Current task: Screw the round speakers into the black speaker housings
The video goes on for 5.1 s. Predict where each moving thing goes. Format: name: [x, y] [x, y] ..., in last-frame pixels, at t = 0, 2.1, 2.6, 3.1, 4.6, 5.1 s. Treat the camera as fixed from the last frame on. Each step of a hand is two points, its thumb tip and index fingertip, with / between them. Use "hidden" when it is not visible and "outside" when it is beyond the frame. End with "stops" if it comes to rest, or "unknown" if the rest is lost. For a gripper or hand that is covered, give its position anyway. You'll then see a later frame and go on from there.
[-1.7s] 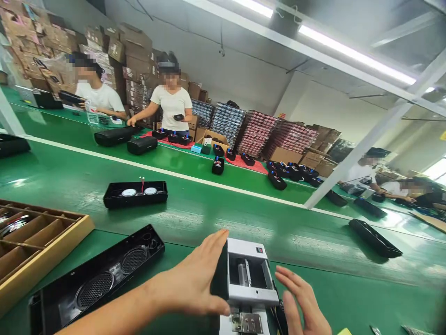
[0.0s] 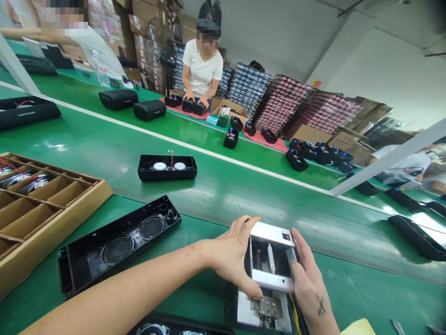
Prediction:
white and black screw feeder machine: [266, 274] [268, 298] stops
black housing with two round speakers: [180, 329] outside outside outside outside outside
left hand: [254, 304]/[253, 217] outside outside outside outside unknown

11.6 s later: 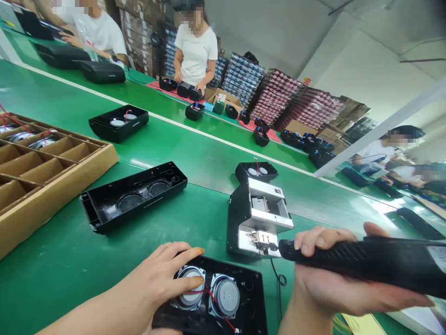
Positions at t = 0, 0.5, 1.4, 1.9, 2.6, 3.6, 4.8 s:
black electric screwdriver: [366, 261] [359, 260] [373, 267] [400, 280] [375, 267] [375, 264] hidden
left hand: [167, 322]/[204, 286] [166, 324]/[203, 286] [171, 322]/[201, 282] [169, 307]/[198, 281] [171, 303]/[200, 283] [173, 299]/[200, 283] outside/[203, 287]
right hand: outside/[361, 222] [431, 317]/[337, 224] outside/[345, 234] outside/[360, 235] [416, 308]/[341, 228] [412, 297]/[338, 226] unknown

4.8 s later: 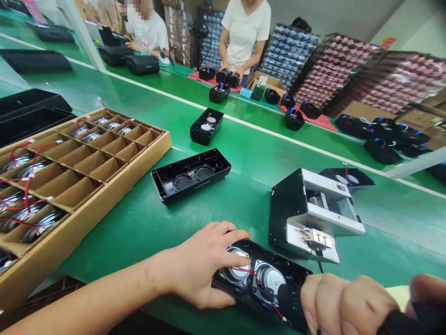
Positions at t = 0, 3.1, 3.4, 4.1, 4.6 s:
left hand: [232, 307]/[252, 268] [223, 278]/[247, 262] [224, 271]/[246, 263] [224, 276]/[246, 261] [221, 269]/[247, 261]

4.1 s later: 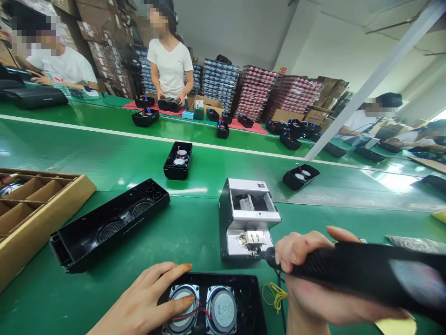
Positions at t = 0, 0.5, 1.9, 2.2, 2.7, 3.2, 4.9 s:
black electric screwdriver: [362, 270] [366, 266] [346, 228] [340, 226] [342, 229] [338, 229] outside
black housing with two round speakers: [208, 306] [207, 309] [203, 308] [203, 306] [203, 306] [204, 306] [205, 317]
left hand: outside/[189, 302] [163, 328]/[190, 301] [202, 309]/[222, 300] [206, 313]/[223, 301] [206, 310]/[223, 301] [207, 313]/[224, 300] outside/[227, 305]
right hand: outside/[329, 233] outside/[331, 218] [395, 257]/[307, 201] [384, 251]/[301, 203] [389, 254]/[306, 206] [391, 260]/[300, 208] [339, 333]/outside

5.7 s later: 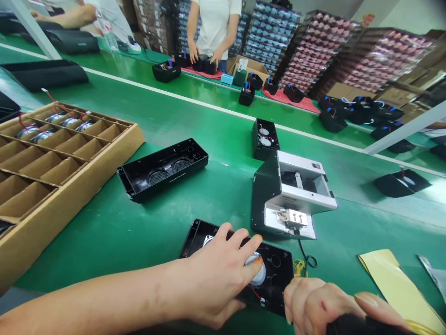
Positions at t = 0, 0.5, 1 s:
black electric screwdriver: [355, 326] [339, 321] outside
left hand: [246, 307]/[257, 264] [248, 305]/[258, 263] [185, 283]/[230, 254]
right hand: [365, 301]/outside [375, 323]/outside unknown

